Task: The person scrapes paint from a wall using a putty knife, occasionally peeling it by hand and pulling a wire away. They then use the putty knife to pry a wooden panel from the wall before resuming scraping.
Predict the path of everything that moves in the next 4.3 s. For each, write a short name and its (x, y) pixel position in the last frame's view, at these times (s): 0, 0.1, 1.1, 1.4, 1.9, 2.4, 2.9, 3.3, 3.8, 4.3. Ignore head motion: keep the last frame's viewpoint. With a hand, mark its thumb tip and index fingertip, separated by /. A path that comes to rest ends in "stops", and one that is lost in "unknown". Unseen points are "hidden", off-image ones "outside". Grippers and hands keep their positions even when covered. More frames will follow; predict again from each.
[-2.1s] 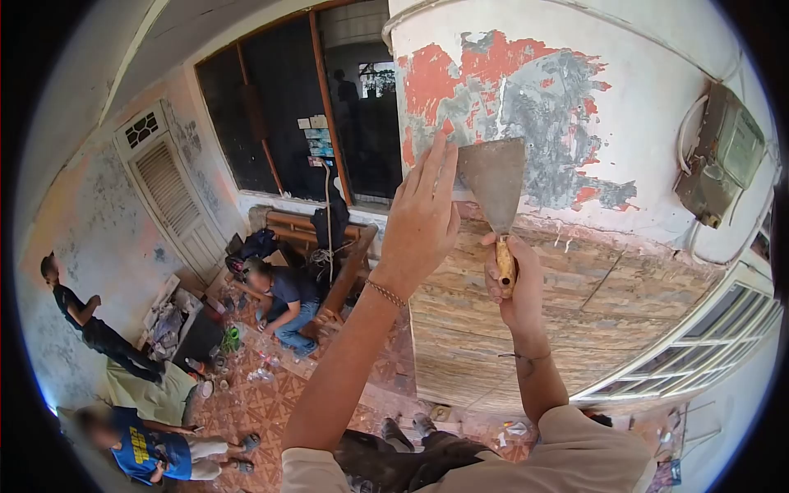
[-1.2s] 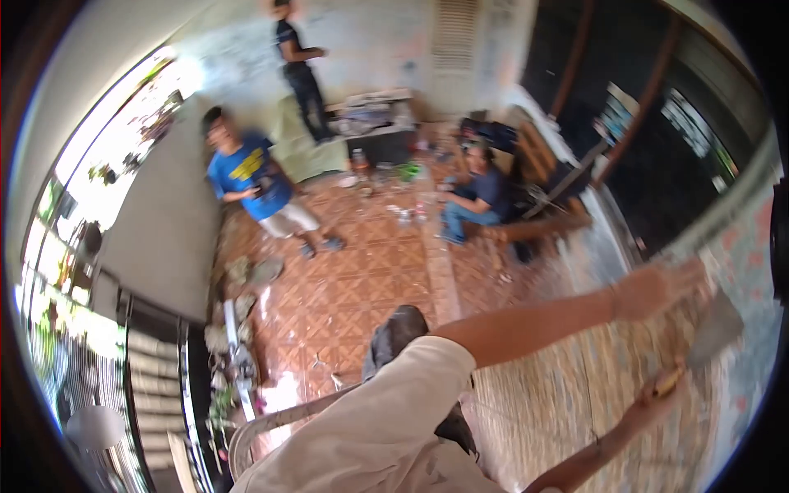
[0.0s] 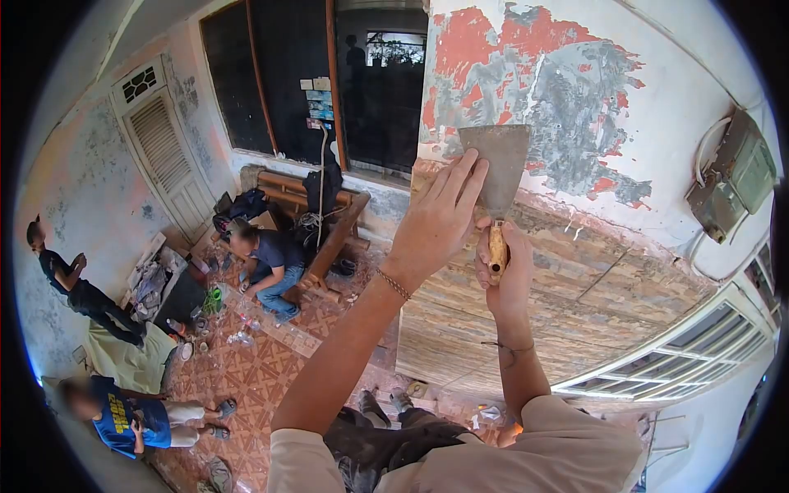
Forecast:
putty knife with wooden handle: (498, 191) (499, 192) (457, 80) (471, 42) (682, 127) (701, 158) (628, 235) (591, 225) (604, 233) (610, 234)
left hand: (471, 210)/(480, 164) (470, 210)/(480, 164) (445, 219)/(448, 167) (440, 229)/(452, 173) (436, 231)/(451, 176) (436, 233)/(452, 177) (450, 224)/(462, 171) (555, 234)/(579, 200) (584, 228)/(616, 205) (590, 220)/(618, 202)
right hand: (511, 223)/(483, 223) (510, 222)/(483, 223) (486, 113)/(461, 122) (495, 70)/(487, 93) (692, 165)/(672, 147) (705, 192)/(688, 168) (628, 267)/(610, 263) (588, 257)/(568, 255) (603, 258)/(580, 264) (616, 255)/(594, 272)

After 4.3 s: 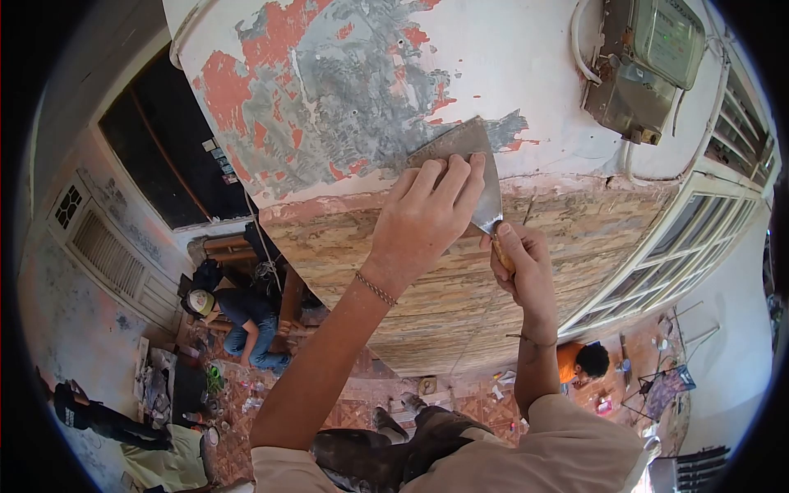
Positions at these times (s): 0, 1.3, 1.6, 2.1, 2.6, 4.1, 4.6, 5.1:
putty knife with wooden handle: (483, 200) (461, 198) (466, 199) (473, 204) (486, 204) (466, 217) (466, 216) (468, 204)
left hand: (448, 195)/(474, 159) (426, 195)/(456, 153) (427, 193)/(460, 151) (423, 197)/(460, 154) (445, 206)/(486, 160) (435, 208)/(463, 166) (432, 209)/(459, 166) (434, 206)/(457, 165)
right hand: (503, 221)/(484, 249) (478, 223)/(454, 253) (488, 219)/(467, 250) (492, 245)/(485, 237) (504, 251)/(503, 231) (469, 256)/(454, 247) stops

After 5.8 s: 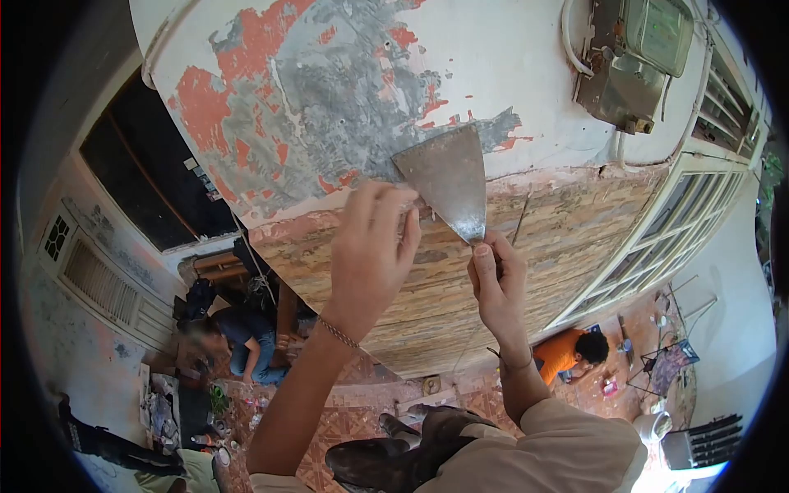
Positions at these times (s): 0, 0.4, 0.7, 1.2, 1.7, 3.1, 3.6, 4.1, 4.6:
putty knife with wooden handle: (459, 201) (454, 198) (456, 196) (453, 191) (421, 216) outside outside (622, 0) (532, 164)
left hand: (411, 212)/(405, 195) (430, 165)/(439, 181) (430, 162)/(439, 185) (425, 160)/(434, 178) (387, 184)/(387, 224) (182, 38)/(196, 10) outside outside (340, 211)/(338, 184)
right hand: (479, 242)/(466, 249) (469, 240)/(455, 249) (471, 235)/(460, 250) (468, 234)/(452, 245) (436, 272)/(450, 240) outside outside (639, 12)/(614, 1) (553, 215)/(518, 216)

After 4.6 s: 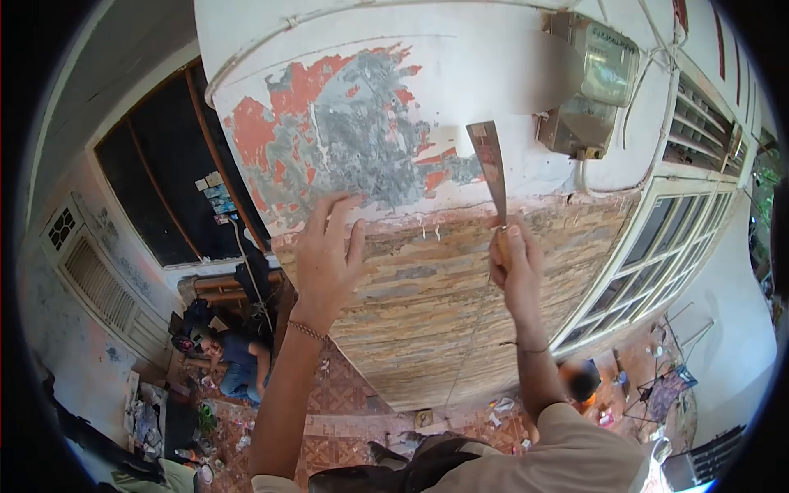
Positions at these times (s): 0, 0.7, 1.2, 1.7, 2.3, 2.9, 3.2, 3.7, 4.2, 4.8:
putty knife with wooden handle: (496, 187) (468, 205) (507, 88) (503, 86) (507, 87) (517, 137) (531, 171) (541, 228) (495, 233) (457, 210)
left hand: (354, 219)/(354, 199) (451, 204)/(449, 217) (440, 92)/(457, 63) (450, 78)/(447, 55) (464, 64)/(467, 50) (478, 116)/(495, 103) (500, 157)/(522, 144) (523, 218)/(535, 205) (457, 228)/(463, 230) (437, 199)/(442, 221)
right hand: (512, 225)/(486, 227) (488, 239)/(485, 234) (549, 109)/(543, 119) (542, 108)/(536, 117) (540, 114)/(530, 138) (543, 167)/(527, 190) (553, 200)/(533, 223) (560, 251)/(540, 269) (507, 264)/(502, 274) (466, 244)/(457, 264)

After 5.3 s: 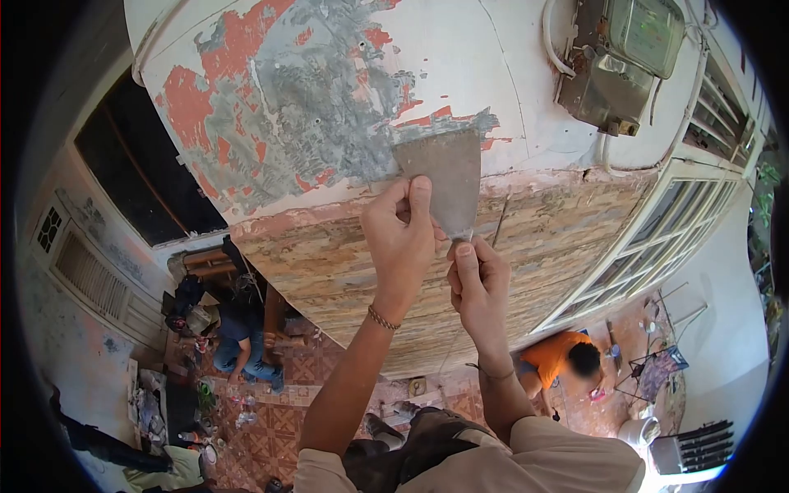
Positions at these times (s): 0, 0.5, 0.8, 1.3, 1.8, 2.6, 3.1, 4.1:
putty knife with wooden handle: (452, 200) (449, 198) (446, 196) (434, 191) (435, 192) (455, 186) (417, 169) (426, 196)
left hand: (420, 166)/(427, 204) (415, 161)/(425, 198) (411, 165)/(424, 198) (400, 166)/(404, 190) (393, 171)/(400, 198) (419, 181)/(430, 208) (377, 169)/(397, 192) (382, 181)/(394, 209)
right hand: (458, 237)/(444, 258) (463, 238)/(448, 256) (461, 232)/(447, 254) (448, 242)/(435, 248) (458, 237)/(450, 246) (486, 226)/(479, 227) (455, 197)/(454, 198) (459, 237)/(449, 243)

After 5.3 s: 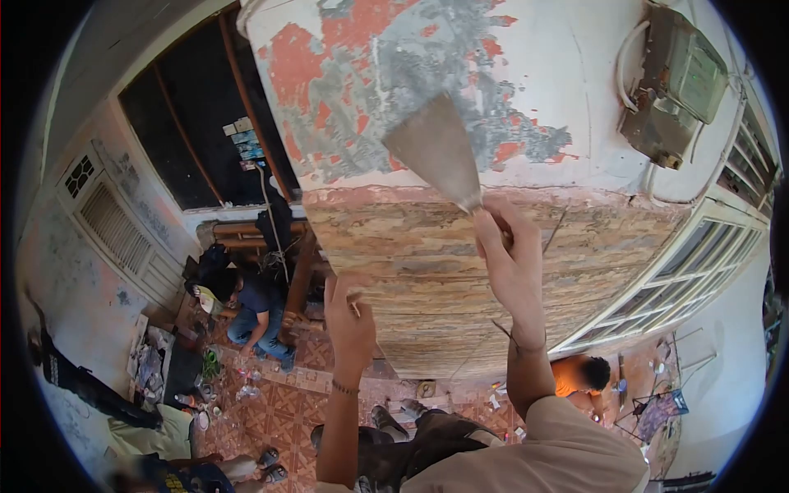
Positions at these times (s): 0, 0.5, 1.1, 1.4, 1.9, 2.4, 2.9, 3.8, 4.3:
putty knife with wooden handle: (452, 173) (460, 222) (485, 220) (482, 216) (451, 179) (464, 168) (390, 173) (342, 181) (369, 183)
left hand: (358, 295)/(364, 281) (329, 446)/(332, 448) (398, 286)/(392, 260) (440, 256)/(427, 207) (446, 236)/(434, 183) (433, 235)/(432, 180) (389, 230)/(363, 178) (363, 233)/(320, 185) (370, 234)/(341, 181)
right hand: (480, 217)/(473, 216) (471, 263)/(465, 256) (499, 258)/(504, 242) (502, 248)/(506, 231) (485, 203)/(491, 188) (498, 198)/(501, 179) (420, 197)/(425, 181) (363, 206)/(362, 189) (385, 206)/(391, 190)

